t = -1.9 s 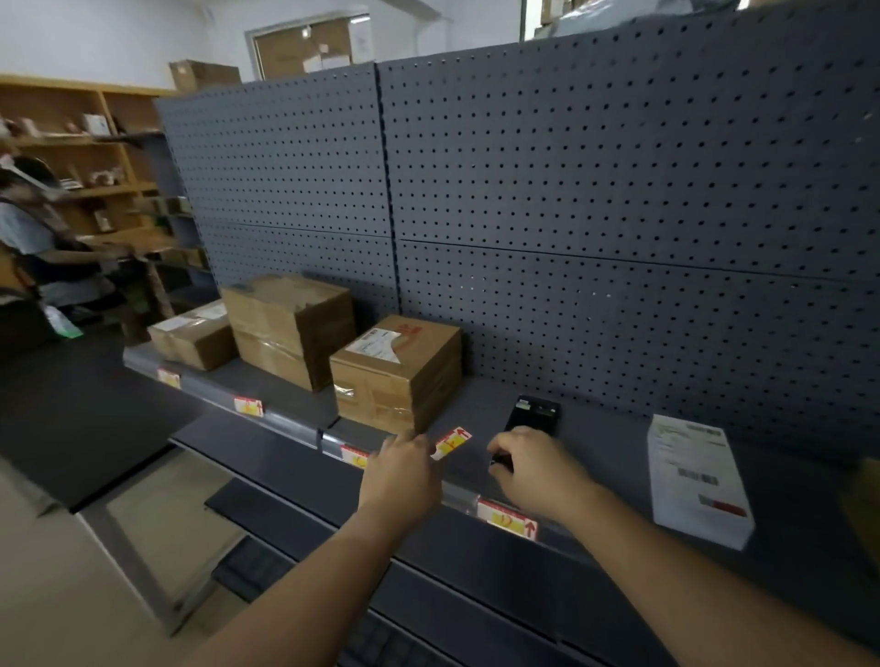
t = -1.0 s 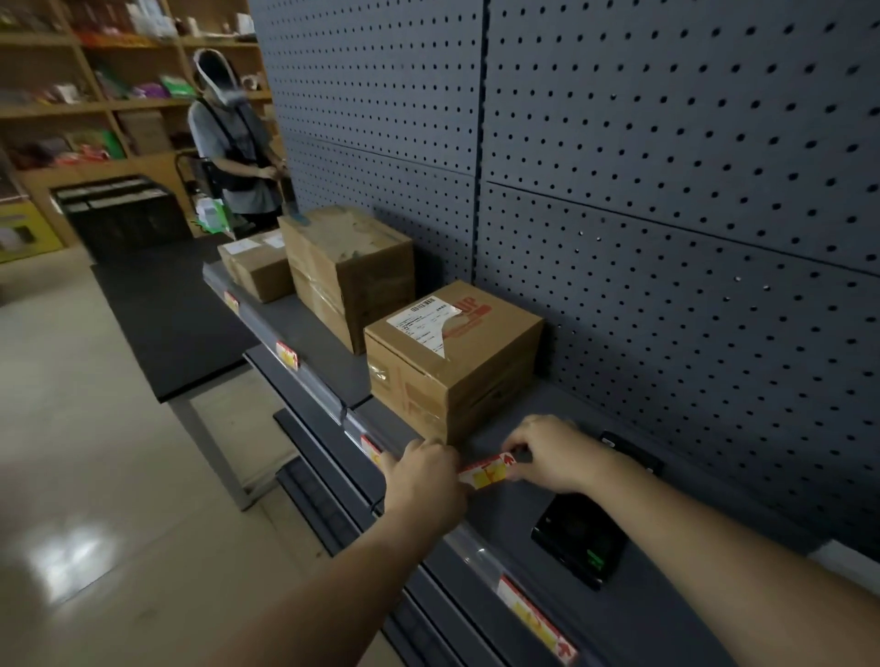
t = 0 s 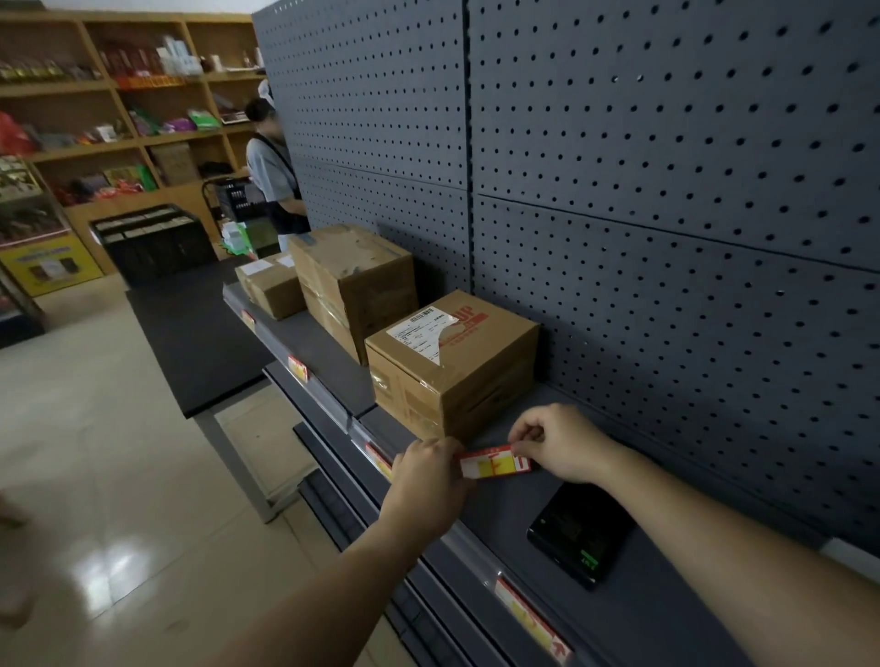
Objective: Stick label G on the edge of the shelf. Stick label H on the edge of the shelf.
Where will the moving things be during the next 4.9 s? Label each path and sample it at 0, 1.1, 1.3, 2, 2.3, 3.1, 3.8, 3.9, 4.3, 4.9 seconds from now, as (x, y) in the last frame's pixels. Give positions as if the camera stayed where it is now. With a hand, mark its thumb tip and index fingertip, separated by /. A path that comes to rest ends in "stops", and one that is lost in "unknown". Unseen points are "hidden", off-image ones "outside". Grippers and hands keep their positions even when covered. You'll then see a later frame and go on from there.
red and yellow shelf label: (495, 462) outside hidden hidden hidden outside outside outside outside outside
left hand: (484, 467)/(477, 463) outside outside outside outside outside outside outside outside outside

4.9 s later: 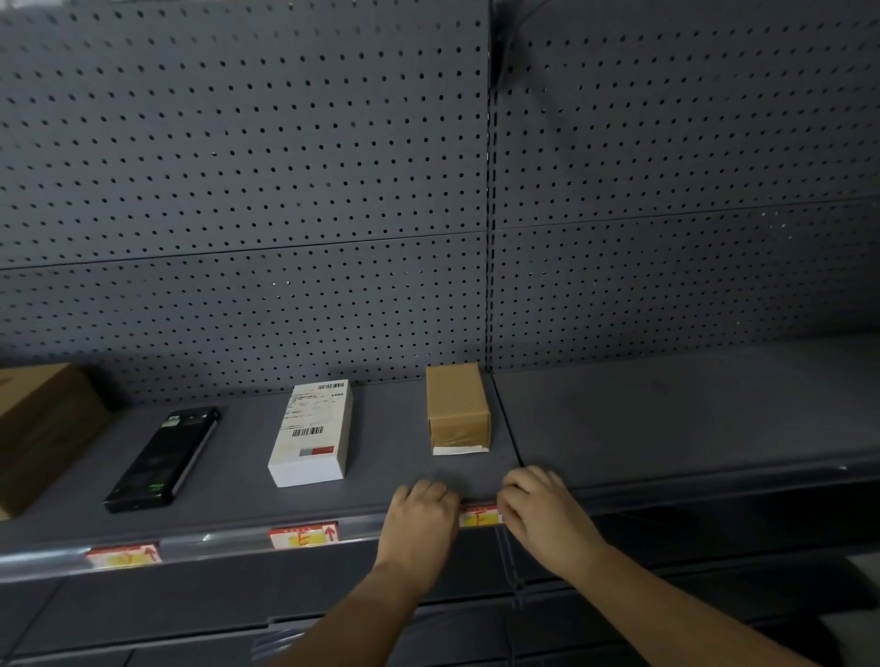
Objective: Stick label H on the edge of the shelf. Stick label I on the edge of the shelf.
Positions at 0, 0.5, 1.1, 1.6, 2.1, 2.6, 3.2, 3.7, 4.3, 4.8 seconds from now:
left hand: (451, 520)/(453, 512) (446, 547)/(452, 532) (316, 541)/(319, 523) (266, 540)/(271, 542) (271, 546)/(268, 545) (265, 536)/(265, 537) (63, 569)/(63, 566) (70, 566)/(68, 567) (68, 562)/(62, 568) outside
right hand: (500, 515)/(502, 516) (499, 506)/(498, 508) (374, 513)/(374, 507) (321, 523)/(322, 523) (314, 524)/(317, 524) (311, 523)/(314, 524) (111, 546)/(119, 544) (123, 548)/(129, 550) (121, 544)/(126, 550) outside

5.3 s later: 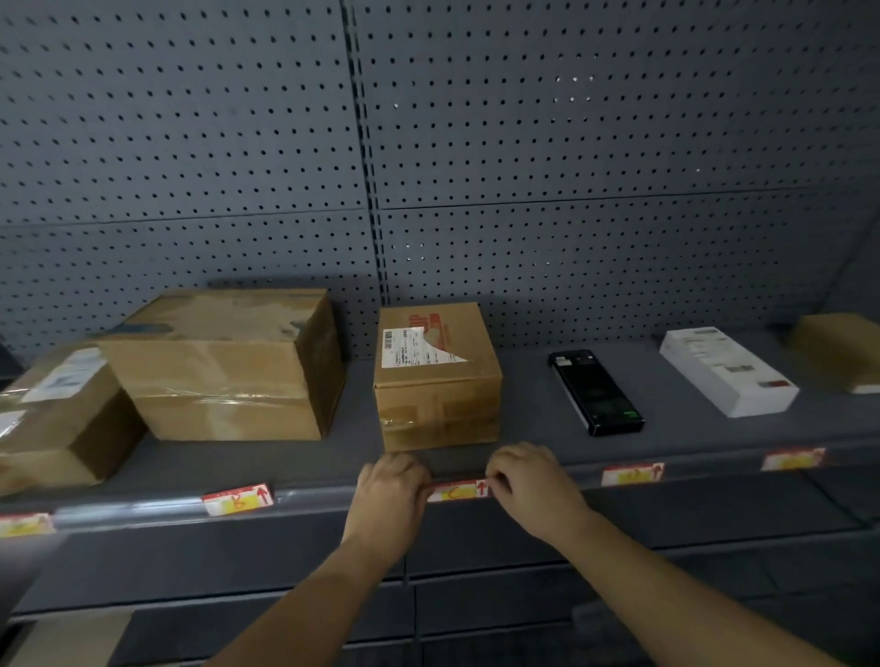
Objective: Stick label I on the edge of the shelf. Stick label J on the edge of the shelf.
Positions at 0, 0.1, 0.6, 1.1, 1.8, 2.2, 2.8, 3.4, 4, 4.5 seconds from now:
left hand: (426, 494)/(429, 495) (428, 493)/(430, 494) (413, 491)/(417, 498) (299, 501)/(298, 493) (193, 512)/(194, 510) (206, 507)/(207, 511) (188, 511)/(186, 512) (147, 519)/(148, 508) outside outside
right hand: (489, 474)/(489, 480) (489, 473)/(489, 481) (481, 476)/(481, 484) (353, 480)/(352, 481) (256, 491)/(254, 496) (269, 500)/(269, 508) (246, 492)/(248, 503) (202, 492)/(210, 483) (6, 513)/(11, 513) (35, 521)/(35, 522)

